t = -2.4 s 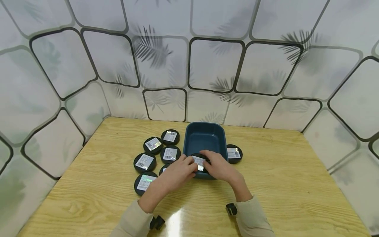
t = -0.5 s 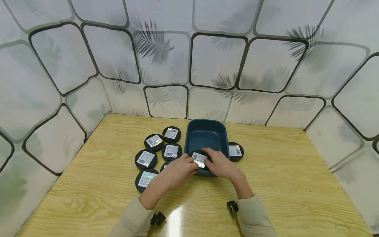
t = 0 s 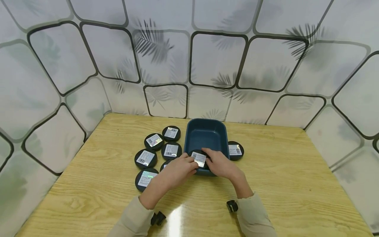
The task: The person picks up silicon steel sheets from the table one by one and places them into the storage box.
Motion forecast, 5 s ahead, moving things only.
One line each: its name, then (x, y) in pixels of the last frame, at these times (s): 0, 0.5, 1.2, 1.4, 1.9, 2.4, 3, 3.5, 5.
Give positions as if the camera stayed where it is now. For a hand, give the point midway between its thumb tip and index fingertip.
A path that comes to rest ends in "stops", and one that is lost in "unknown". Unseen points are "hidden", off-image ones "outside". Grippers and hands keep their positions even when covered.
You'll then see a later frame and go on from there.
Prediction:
right hand: (203, 153) (203, 153) (228, 135) (237, 136) (241, 144) (240, 145) (237, 147) (234, 146) (234, 149)

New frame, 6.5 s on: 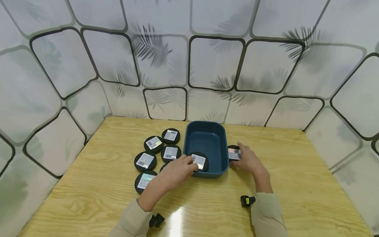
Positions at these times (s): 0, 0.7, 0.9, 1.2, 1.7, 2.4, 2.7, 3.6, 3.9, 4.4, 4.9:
black round disc with white label: (234, 154) (236, 154) (237, 154) (238, 152) (240, 149) (239, 146) (237, 144) (222, 147) (218, 149) (212, 151) (205, 154)
right hand: (234, 153) (236, 153) (237, 153) (239, 151) (241, 147) (240, 144) (238, 142) (222, 145) (218, 147) (211, 149) (204, 152)

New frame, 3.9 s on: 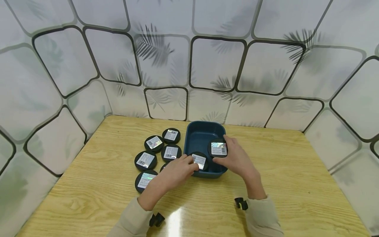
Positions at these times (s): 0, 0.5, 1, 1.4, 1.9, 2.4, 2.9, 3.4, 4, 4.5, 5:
black round disc with white label: (219, 149) (212, 151) (205, 154) (203, 156) (202, 155) (197, 157) stops
left hand: (195, 172) (195, 172) (194, 172) (193, 171) (189, 169) stops
right hand: (219, 147) (212, 149) (205, 152) (203, 154) (201, 155) (199, 157) (200, 157) (202, 157) (209, 159) (213, 168) (219, 176)

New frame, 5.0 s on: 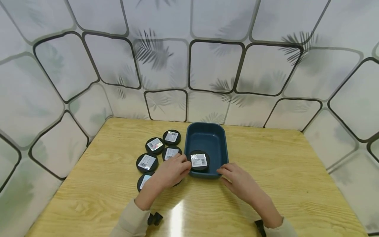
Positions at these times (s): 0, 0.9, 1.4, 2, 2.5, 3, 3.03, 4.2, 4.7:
left hand: (189, 171) (189, 171) (189, 171) (190, 172) (193, 174) (193, 175) (193, 175) (168, 164) (170, 177)

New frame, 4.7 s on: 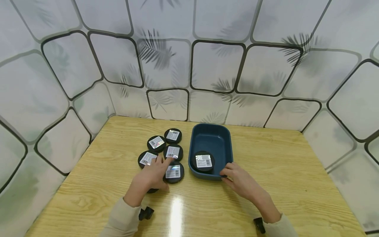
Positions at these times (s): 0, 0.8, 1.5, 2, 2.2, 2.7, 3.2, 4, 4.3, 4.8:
black round disc with white label: (151, 182) (152, 178) (153, 175) (154, 172) (155, 171) (160, 160) (170, 146) (196, 130) (202, 133) (207, 135)
left hand: (171, 174) (167, 169) (163, 170) (163, 170) (162, 170) (166, 161) (176, 146) (201, 130) (207, 133) (213, 137)

